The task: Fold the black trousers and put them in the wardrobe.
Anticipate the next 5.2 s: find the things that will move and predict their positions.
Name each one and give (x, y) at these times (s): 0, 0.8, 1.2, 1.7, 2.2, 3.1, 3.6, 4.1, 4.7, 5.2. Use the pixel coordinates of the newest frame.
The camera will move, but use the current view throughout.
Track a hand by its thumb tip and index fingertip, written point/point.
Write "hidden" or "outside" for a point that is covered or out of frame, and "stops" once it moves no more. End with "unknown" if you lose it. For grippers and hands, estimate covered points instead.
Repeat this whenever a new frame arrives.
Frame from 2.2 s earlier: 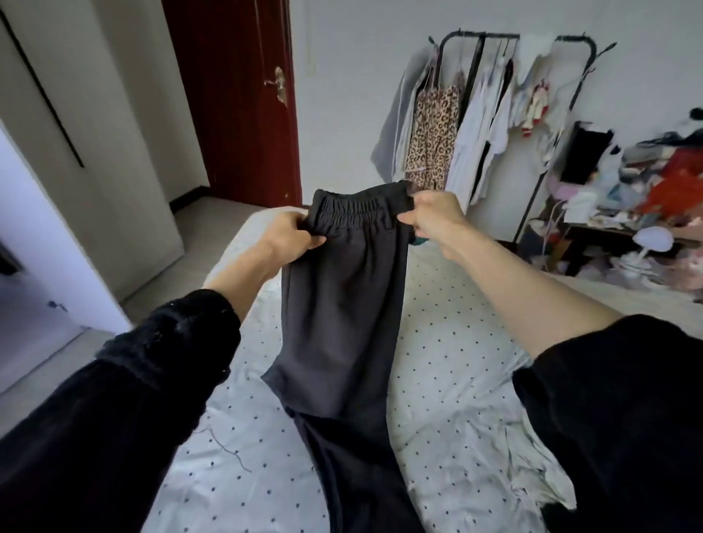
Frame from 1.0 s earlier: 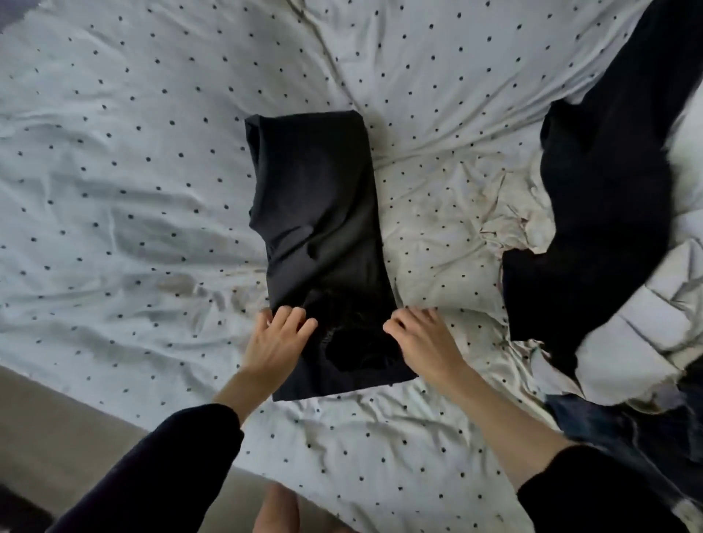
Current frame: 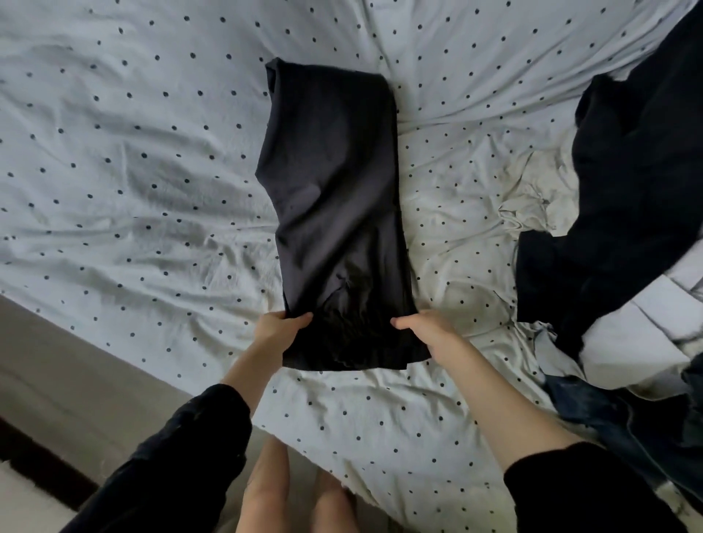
black trousers: (338, 220) (353, 261) (344, 224) (342, 225) (343, 228) (337, 320) (336, 319) (325, 318) outside outside
left hand: (313, 314)/(304, 319) (313, 300)/(307, 314) (277, 212)/(260, 217) (307, 170)/(297, 180) (311, 181)/(295, 186) (264, 314)/(266, 310) (278, 310)/(278, 305) (249, 306)/(245, 297) outside unknown
right hand: (386, 321)/(397, 324) (436, 283)/(445, 298) (421, 202)/(419, 220) (394, 253)/(398, 269) (392, 270)/(393, 268) (417, 316)/(419, 319) (402, 328)/(408, 323) (407, 319)/(415, 307) outside outside

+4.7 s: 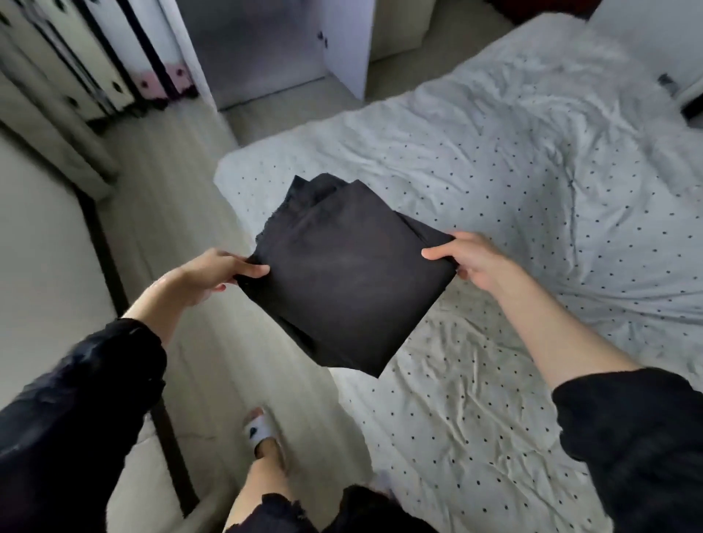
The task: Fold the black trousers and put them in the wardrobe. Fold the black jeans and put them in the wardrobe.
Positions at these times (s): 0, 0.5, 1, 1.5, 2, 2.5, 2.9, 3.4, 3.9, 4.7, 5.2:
black trousers: (343, 273) (131, 76) outside outside outside outside outside outside outside outside hidden
left hand: (274, 274)/(269, 270) (42, 73)/(70, 93) outside outside outside outside outside outside outside outside outside
right hand: (420, 255)/(422, 234) (213, 47)/(213, 27) outside outside outside outside outside outside outside outside outside

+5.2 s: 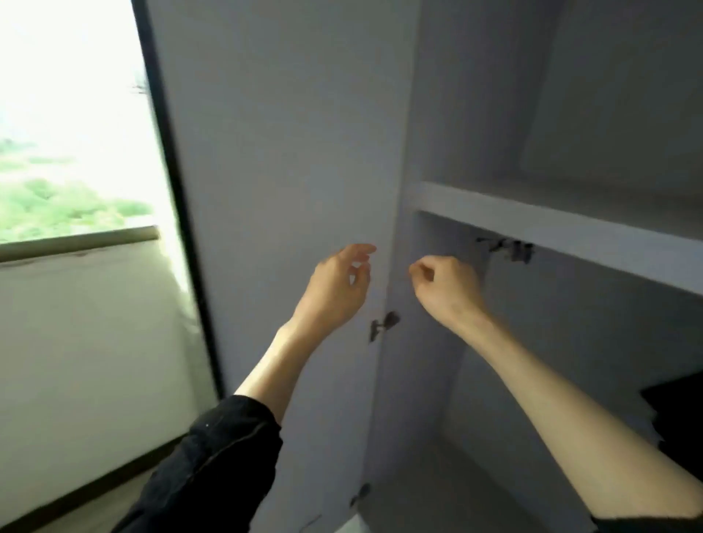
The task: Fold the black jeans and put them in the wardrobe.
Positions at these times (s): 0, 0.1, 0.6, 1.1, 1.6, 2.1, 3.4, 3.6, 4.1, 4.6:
left hand: (358, 266)/(371, 251) (263, 318)/(278, 303) outside outside outside unknown
right hand: (411, 268)/(409, 284) (311, 328)/(317, 348) outside outside outside unknown

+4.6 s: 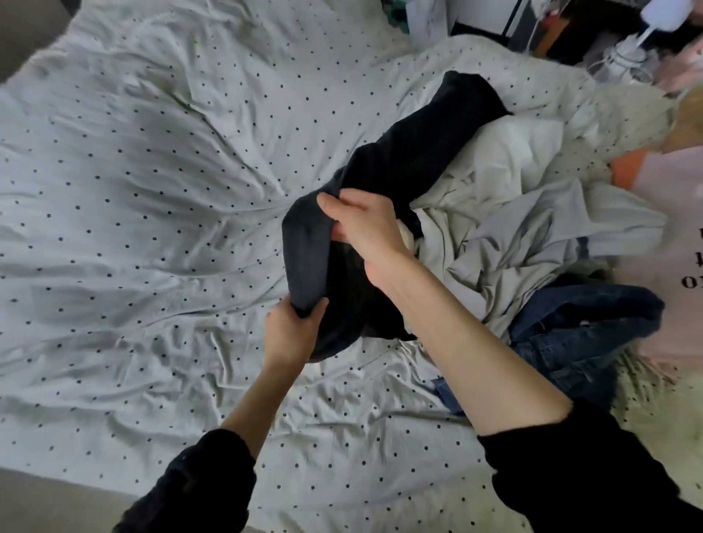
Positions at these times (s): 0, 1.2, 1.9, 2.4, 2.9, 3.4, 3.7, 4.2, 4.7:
black jeans: (373, 192) (322, 268) (347, 272) (324, 264) (307, 316) (287, 328) (265, 341) (262, 351) (259, 358)
left hand: (326, 299)/(313, 313) (207, 364)/(231, 340) (317, 336)/(311, 318) (291, 247)/(278, 237) (282, 325)/(283, 325) (196, 329)/(206, 321) (204, 311)/(188, 305) (216, 383)/(214, 384) (199, 374)/(235, 352)
right hand: (318, 198)/(331, 215) (284, 354)/(301, 367) (351, 269)/(381, 257) (300, 288)/(311, 303) (318, 282)/(330, 292) (289, 288)/(302, 296) (291, 328)/(300, 329) (238, 386)/(261, 378) (236, 384)/(273, 384)

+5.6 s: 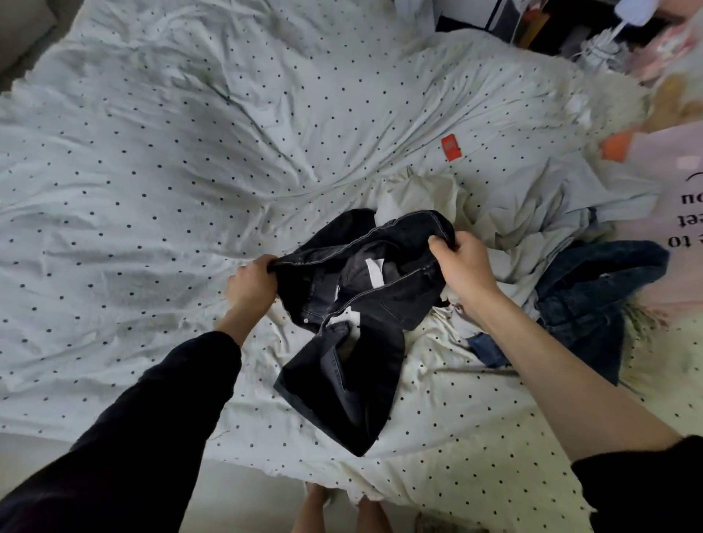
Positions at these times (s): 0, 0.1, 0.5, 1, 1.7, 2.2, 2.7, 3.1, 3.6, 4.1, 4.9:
black jeans: (354, 308) (357, 309) (385, 278) outside hidden hidden outside outside hidden hidden outside
left hand: (266, 272)/(275, 256) (263, 260)/(275, 248) (229, 150)/(255, 139) unknown
right hand: (429, 236)/(434, 251) (429, 245)/(441, 252) (541, 182)/(540, 198) unknown

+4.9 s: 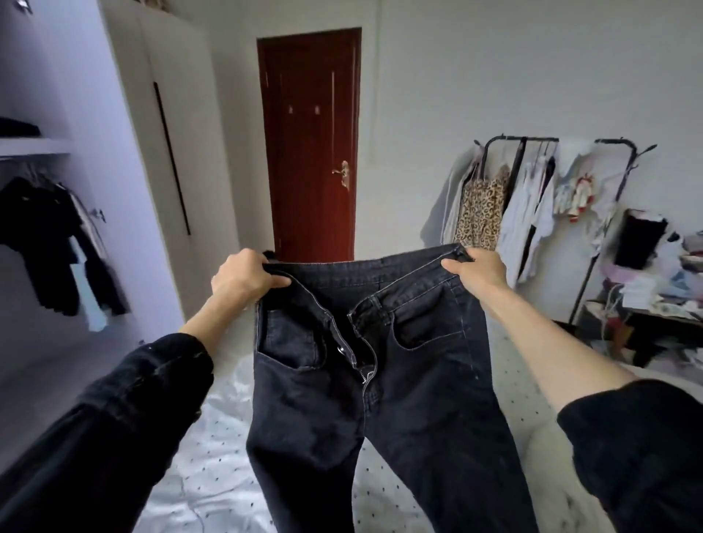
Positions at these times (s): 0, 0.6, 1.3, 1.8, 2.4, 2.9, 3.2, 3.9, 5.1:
black jeans: (373, 401) (358, 417) (359, 429) (357, 426) (357, 423) (363, 452) (363, 452) outside outside
left hand: (291, 277)/(264, 279) (312, 351)/(303, 336) (338, 376)/(343, 359) (331, 358)/(326, 357) (334, 358)/(334, 355) (333, 410)/(333, 400) (323, 505)/(323, 474) outside outside
right hand: (443, 260)/(461, 252) (398, 338)/(401, 333) (362, 390)/(363, 388) (367, 381)/(367, 379) (346, 404)/(344, 402) (350, 449)/(350, 431) outside outside outside

